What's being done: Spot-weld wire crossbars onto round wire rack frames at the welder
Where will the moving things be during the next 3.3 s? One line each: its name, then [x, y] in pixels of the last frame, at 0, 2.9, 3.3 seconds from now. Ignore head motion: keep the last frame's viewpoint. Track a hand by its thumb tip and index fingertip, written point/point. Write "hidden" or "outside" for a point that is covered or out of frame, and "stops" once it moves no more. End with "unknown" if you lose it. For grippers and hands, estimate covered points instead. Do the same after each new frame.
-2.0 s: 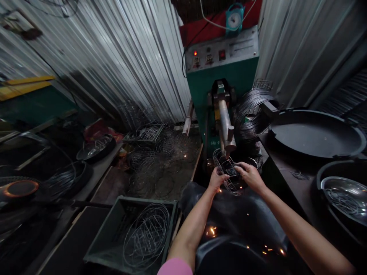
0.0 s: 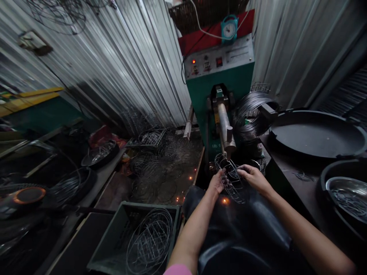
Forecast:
round wire rack with crossbars: [231, 178] [219, 179] [218, 179]
left hand: [223, 168]/[225, 172] [219, 179]/[215, 181] [222, 183]/[214, 185]

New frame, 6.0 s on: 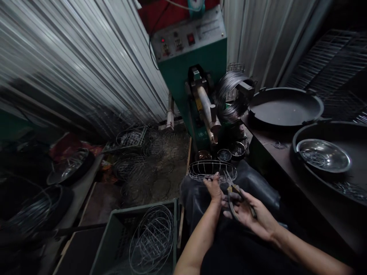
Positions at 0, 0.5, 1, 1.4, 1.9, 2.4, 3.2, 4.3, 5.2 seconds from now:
round wire rack with crossbars: [212, 171] [215, 161] [220, 156] [215, 150] [216, 148] [214, 148] [214, 147] [220, 156] [220, 155]
left hand: [217, 173]/[210, 176] [209, 156]/[209, 160] [213, 151]/[213, 155] [213, 152]/[213, 155] [214, 151]/[214, 154] [217, 151]/[215, 154] [214, 150]/[215, 152] [211, 148]/[212, 155] [225, 166]/[218, 156]

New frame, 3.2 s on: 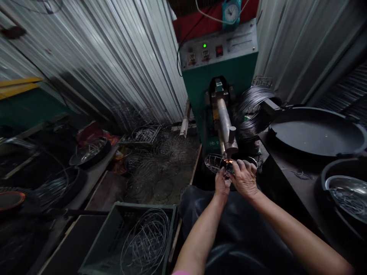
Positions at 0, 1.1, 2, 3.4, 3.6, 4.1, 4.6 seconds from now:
round wire rack with crossbars: [225, 165] [229, 175] [230, 174] [230, 177] [230, 177] [227, 172] [227, 173]
left hand: [224, 167]/[225, 169] [221, 165]/[221, 171] [233, 187]/[228, 174] [230, 179]/[221, 166] [231, 178]/[222, 167] [227, 171]/[217, 163] [227, 172]/[218, 164]
right hand: [231, 170]/[231, 161] [244, 173]/[241, 172] [250, 183]/[247, 182] [240, 175]/[239, 174] [242, 178]/[241, 179] [233, 165]/[232, 166] [234, 165]/[233, 166]

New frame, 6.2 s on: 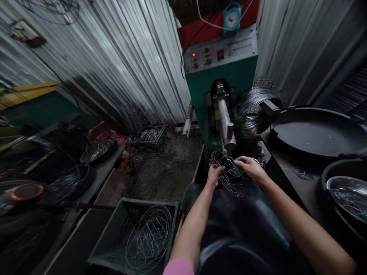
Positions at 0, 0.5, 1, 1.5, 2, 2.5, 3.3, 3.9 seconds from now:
left hand: [224, 166]/[219, 165] [224, 167]/[221, 168] [222, 166]/[221, 170] [220, 165]/[222, 171] [219, 172]/[216, 170] [231, 184]/[229, 174] [228, 184]/[226, 173] [227, 179]/[223, 167]
right hand: [233, 161]/[234, 164] [241, 171]/[241, 172] [242, 172]/[240, 172] [240, 167]/[240, 169] [243, 172]/[242, 172] [245, 174]/[245, 177] [246, 178]/[245, 180] [240, 171]/[240, 172]

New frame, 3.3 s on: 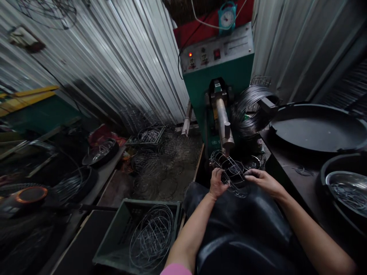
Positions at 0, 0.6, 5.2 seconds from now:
left hand: [228, 182]/[225, 171] [227, 177]/[223, 165] [171, 206]/[165, 200]
right hand: [244, 176]/[244, 177] [238, 168]/[239, 170] [227, 188]/[227, 177]

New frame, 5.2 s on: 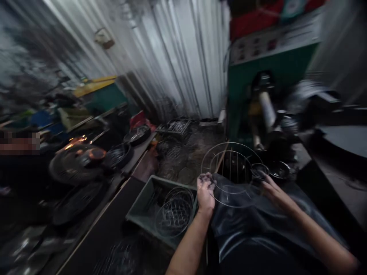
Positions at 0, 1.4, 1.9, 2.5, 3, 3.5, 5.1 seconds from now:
round wire rack with crossbars: [234, 173] hidden hidden [284, 198] [284, 206] [291, 204] [296, 202]
thin wire ring: hidden hidden hidden [308, 112] outside [300, 205] [297, 198]

